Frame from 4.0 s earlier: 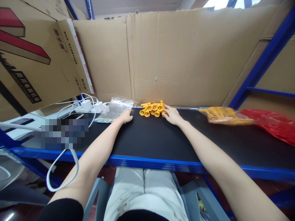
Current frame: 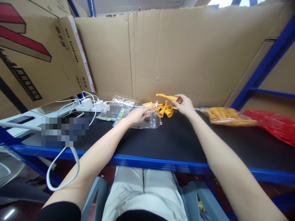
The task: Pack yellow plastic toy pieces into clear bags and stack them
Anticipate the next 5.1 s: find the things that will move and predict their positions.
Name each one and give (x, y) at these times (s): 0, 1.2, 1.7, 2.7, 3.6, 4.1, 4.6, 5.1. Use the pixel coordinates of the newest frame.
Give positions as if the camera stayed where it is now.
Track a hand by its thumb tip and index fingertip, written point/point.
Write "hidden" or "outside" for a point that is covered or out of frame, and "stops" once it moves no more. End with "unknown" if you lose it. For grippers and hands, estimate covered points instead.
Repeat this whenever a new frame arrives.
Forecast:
clear plastic bag with colorful header: (139, 117) (140, 115) (140, 116) (153, 114) (152, 120) stops
yellow plastic toy horn: (168, 98) (158, 114) (155, 117) hidden (145, 124) (145, 124) (144, 124) (145, 126)
left hand: (147, 114)/(152, 110) (152, 119)/(154, 118) (152, 115)/(154, 116) (133, 111)/(135, 104) (129, 117)/(130, 114) (131, 117)/(131, 114) (138, 110)/(140, 105) (149, 114)/(149, 106)
right hand: (173, 102)/(173, 98) (163, 116)/(160, 112) (160, 120)/(157, 115) unknown

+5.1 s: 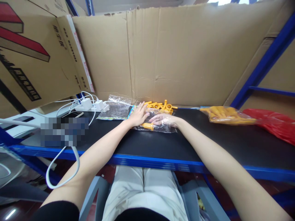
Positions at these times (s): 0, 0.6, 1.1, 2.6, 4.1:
yellow plastic toy horn: hidden hidden hidden (167, 110) (183, 114)
right hand: (154, 125)/(150, 122) (156, 127)/(153, 126) (154, 127)/(151, 126) (169, 108)/(166, 107) (190, 115)/(190, 109)

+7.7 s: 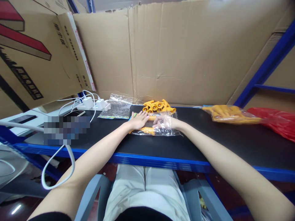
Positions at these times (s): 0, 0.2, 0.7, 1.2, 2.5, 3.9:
yellow plastic toy horn: hidden hidden hidden hidden (166, 107) (161, 117)
right hand: (154, 129)/(155, 126) (154, 128)/(154, 124) (157, 130)/(152, 129) (156, 128)/(151, 127) (170, 114)/(164, 110) (165, 119)/(165, 120)

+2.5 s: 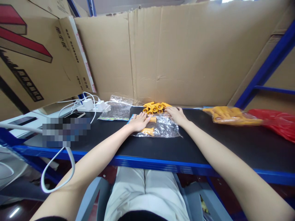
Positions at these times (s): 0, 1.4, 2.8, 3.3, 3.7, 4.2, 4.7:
yellow plastic toy horn: (166, 109) (162, 118) (156, 124) (154, 123) (151, 122) stops
right hand: (171, 115)/(164, 112) (165, 120)/(165, 122) (163, 110)/(165, 119) (162, 126)/(163, 125) (159, 120)/(160, 117) (159, 123)/(161, 122) (156, 125)/(155, 128)

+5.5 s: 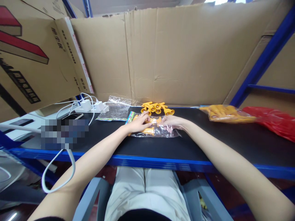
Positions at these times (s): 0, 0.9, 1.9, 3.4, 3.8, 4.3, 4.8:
yellow plastic toy horn: hidden hidden (170, 112) (168, 116) (177, 123) (167, 122) (164, 122)
left hand: (152, 124)/(150, 123) (151, 123)/(148, 122) (150, 122)/(148, 121) (150, 120)/(148, 121) (149, 120)/(148, 121) (149, 118)/(148, 120) (140, 111)/(140, 112)
right hand: (157, 126)/(162, 126) (161, 121)/(161, 122) (172, 114)/(167, 109) (164, 120)/(167, 121) (179, 125)/(178, 124) (170, 124)/(170, 124) (165, 124)/(166, 123)

